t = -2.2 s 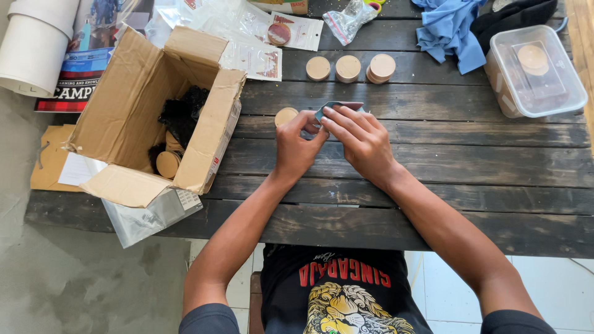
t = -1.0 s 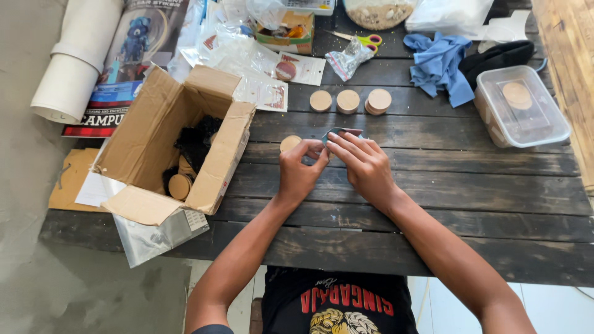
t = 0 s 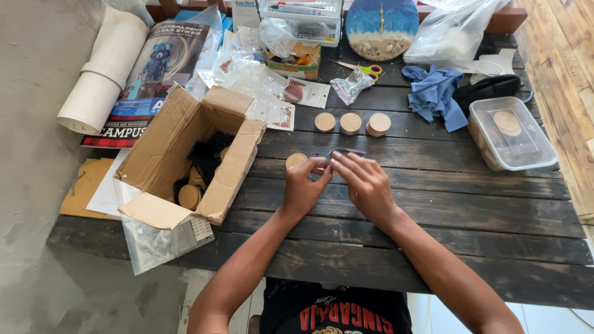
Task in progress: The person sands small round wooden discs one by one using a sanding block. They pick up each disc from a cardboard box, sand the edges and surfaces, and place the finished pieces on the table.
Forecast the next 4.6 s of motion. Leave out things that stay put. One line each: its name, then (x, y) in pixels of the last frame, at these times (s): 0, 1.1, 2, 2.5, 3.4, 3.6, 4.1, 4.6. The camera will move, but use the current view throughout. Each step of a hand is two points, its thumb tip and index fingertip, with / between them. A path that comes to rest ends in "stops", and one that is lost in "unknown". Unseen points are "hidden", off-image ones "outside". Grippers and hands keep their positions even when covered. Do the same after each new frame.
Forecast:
left hand: (333, 166)/(332, 164) (336, 169)/(327, 175) (333, 167)/(326, 173) (333, 168)/(324, 174) (329, 163)/(325, 166) (331, 166)/(327, 168) (332, 166)/(327, 171) (335, 165)/(330, 172)
right hand: (347, 170)/(330, 162) (351, 168)/(334, 163) (351, 166)/(332, 157) (349, 163)/(333, 156) (347, 170)/(329, 163) (356, 158)/(340, 149) stops

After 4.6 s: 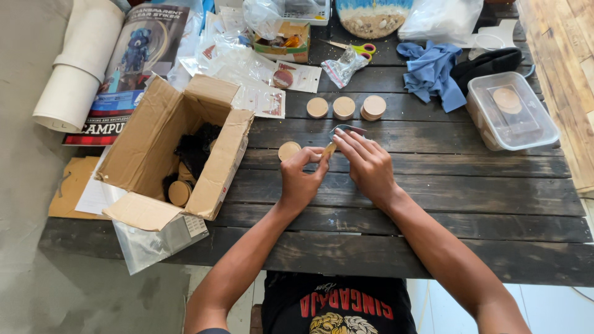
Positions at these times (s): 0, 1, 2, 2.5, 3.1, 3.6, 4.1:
folded sandpaper: (346, 133) (345, 138) (350, 131) (348, 134) (342, 139) (337, 142) (332, 145)
round wooden disc: (329, 149) (326, 153) (326, 149) (327, 152) (323, 155) (319, 155) (312, 158)
left hand: (329, 154)/(324, 161) (328, 156)/(320, 165) (325, 155)/(318, 134) (329, 153)/(326, 154) (327, 153)/(326, 155) (324, 153)/(321, 157) (323, 156)/(313, 163)
right hand: (351, 149)/(333, 138) (349, 153)/(330, 145) (355, 143)/(337, 136) (349, 149)/(331, 141) (345, 155)/(327, 147) (340, 158)/(320, 154) (336, 166)/(316, 161)

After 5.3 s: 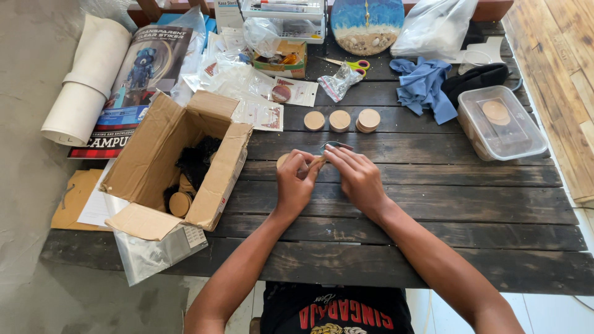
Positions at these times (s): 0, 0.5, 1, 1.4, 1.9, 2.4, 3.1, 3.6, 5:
left hand: (322, 164)/(309, 173) (317, 165)/(317, 159) (323, 168)/(314, 173) (318, 167)/(311, 173) (318, 166)/(311, 171) (320, 163)/(308, 176) (320, 160)/(307, 171) (321, 160)/(310, 163) (317, 162)/(311, 162)
right hand: (343, 163)/(323, 153) (337, 169)/(319, 163) (340, 167)/(320, 158) (335, 176)/(316, 170) (336, 168)/(317, 161) (337, 166)/(318, 155) (342, 162)/(322, 152) (341, 161)/(324, 151) (337, 167)/(320, 162)

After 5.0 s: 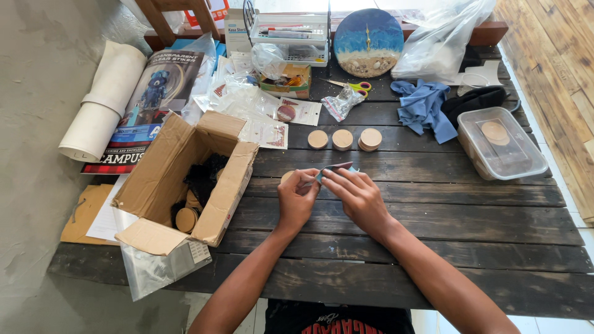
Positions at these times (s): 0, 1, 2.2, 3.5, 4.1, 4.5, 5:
folded sandpaper: (336, 170) (335, 171) (336, 169) (342, 165) (349, 159) (350, 157) (356, 159)
round wooden disc: (316, 182) (316, 182) (316, 178) (327, 184) (323, 179) (315, 168) (315, 150)
left hand: (320, 181)/(315, 181) (322, 179)/(322, 174) (323, 180)/(312, 177) (329, 183)/(324, 173) (331, 189)/(319, 166) (324, 176)/(313, 158) (325, 159)/(311, 140)
right hand: (340, 187)/(324, 181) (337, 185)/(321, 179) (339, 185)/(325, 179) (348, 176)/(332, 170) (356, 170)/(344, 161) (358, 169)/(347, 159) (361, 169)/(351, 159)

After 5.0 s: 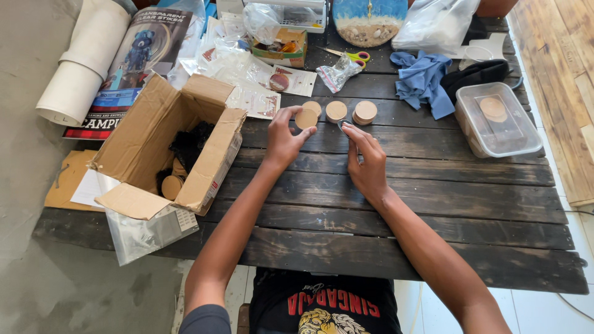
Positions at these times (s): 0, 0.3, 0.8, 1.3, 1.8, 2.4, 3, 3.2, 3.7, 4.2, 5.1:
folded sandpaper: (346, 127) (346, 128) (344, 127) (344, 127) (342, 127) (339, 132) (335, 132) (334, 133) (333, 134) (338, 133) (346, 131)
round wooden disc: (305, 119) (310, 98) (311, 106) (312, 108) (314, 108) (309, 108) stops
round wooden disc: (281, 152) (281, 152) (281, 152) (281, 152) (281, 152) (281, 152) (282, 152) (282, 153) (292, 142) (330, 159) (325, 151)
left hand: (316, 130)/(302, 108) (318, 110)/(306, 89) (319, 121)/(320, 91) (317, 120)/(324, 102) (320, 118)/(323, 104) (289, 153)/(297, 137) (286, 169)/(288, 144) (285, 168)/(285, 145) (295, 156)/(297, 128) (324, 160)/(329, 147) (319, 154)/(324, 143)
right hand: (351, 139)/(341, 127) (352, 139)/(342, 127) (351, 139)/(339, 127) (351, 140)/(339, 128) (349, 140)/(339, 128) (347, 143)/(335, 133) (344, 142)/(332, 132) (343, 143)/(331, 133) (342, 145)/(330, 136) (341, 145)/(337, 137) (348, 144)/(331, 132)

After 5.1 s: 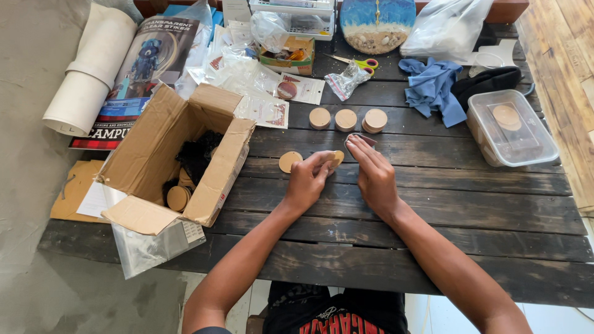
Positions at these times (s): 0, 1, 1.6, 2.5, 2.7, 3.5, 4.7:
folded sandpaper: (360, 141) (351, 147) (348, 149) (350, 146) (348, 148) (347, 150) (350, 143)
left hand: (329, 164)/(335, 153) (331, 158)/(334, 160) (327, 163)/(330, 158) (331, 163)/(334, 160) (333, 164)/(334, 161) (328, 163)/(329, 154) (332, 165)/(326, 144)
right hand: (361, 155)/(344, 143) (353, 158)/(336, 151) (348, 164)/(329, 152) (353, 160)/(335, 148) (350, 160)/(331, 149) (345, 165)/(325, 154) (354, 158)/(335, 146)

